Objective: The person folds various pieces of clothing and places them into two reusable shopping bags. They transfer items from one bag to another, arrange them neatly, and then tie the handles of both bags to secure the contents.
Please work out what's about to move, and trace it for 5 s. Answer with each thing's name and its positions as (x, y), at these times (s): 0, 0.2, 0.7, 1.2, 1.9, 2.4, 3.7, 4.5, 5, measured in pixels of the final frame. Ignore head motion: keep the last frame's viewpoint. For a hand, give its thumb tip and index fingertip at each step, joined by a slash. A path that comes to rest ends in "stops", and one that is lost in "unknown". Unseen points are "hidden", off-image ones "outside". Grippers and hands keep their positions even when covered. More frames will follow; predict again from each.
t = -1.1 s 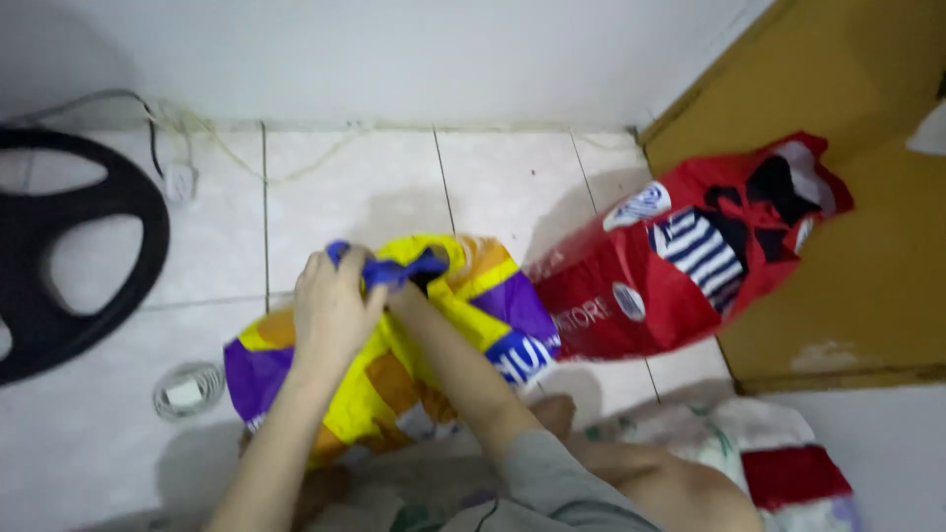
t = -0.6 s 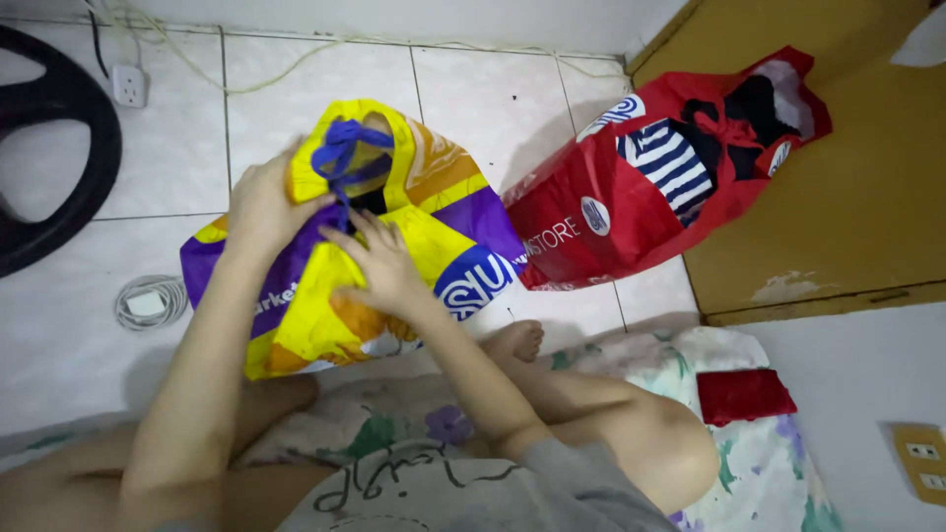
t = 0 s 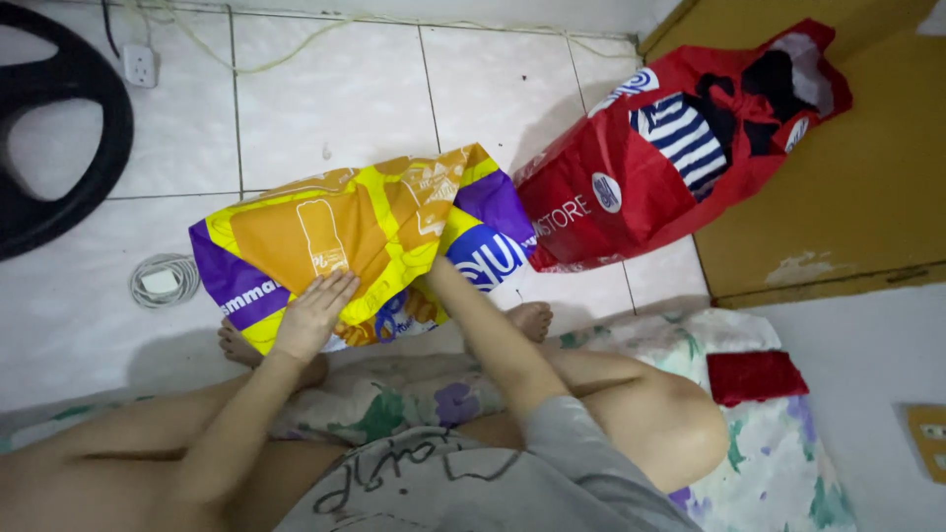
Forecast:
yellow and purple shopping bag: (367, 248) (359, 245) (365, 250) (351, 236) (368, 215) (364, 212) (373, 206) (375, 197) (374, 188)
left hand: (335, 314)/(354, 279) (331, 313)/(350, 275) (337, 312)/(341, 274) (296, 247)/(292, 242) (273, 239)/(259, 248) (354, 264)/(347, 270) (320, 273)/(327, 275) (333, 261)/(327, 271) (295, 203)/(265, 193)
right hand: (396, 243)/(389, 217) (435, 247)/(420, 233) (443, 249)/(448, 246) (417, 248)/(412, 235) (409, 262)/(416, 260) (412, 256)/(421, 256) (387, 286)/(386, 300) (391, 248)/(385, 200) (396, 218)/(391, 204)

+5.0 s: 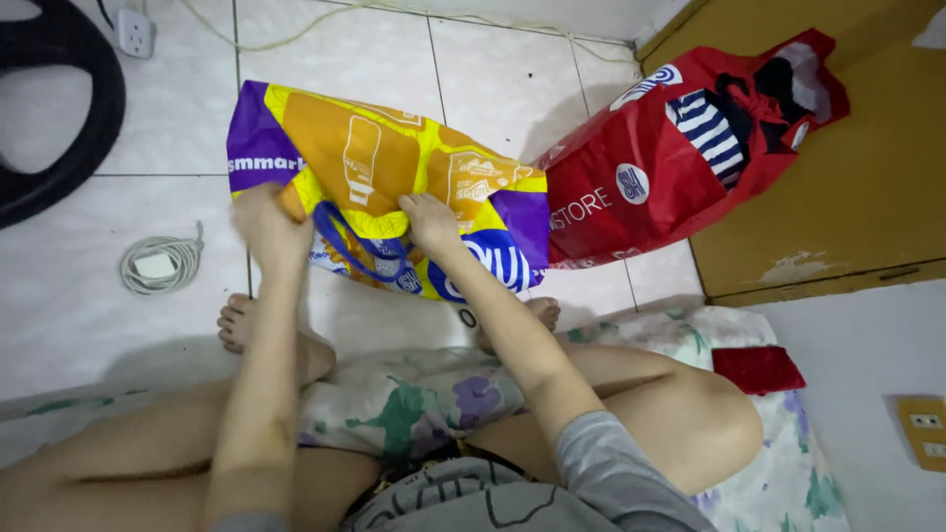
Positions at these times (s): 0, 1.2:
left hand: (306, 202)/(275, 190) (349, 226)/(335, 225)
right hand: (407, 220)/(404, 206) (403, 288)/(385, 251)

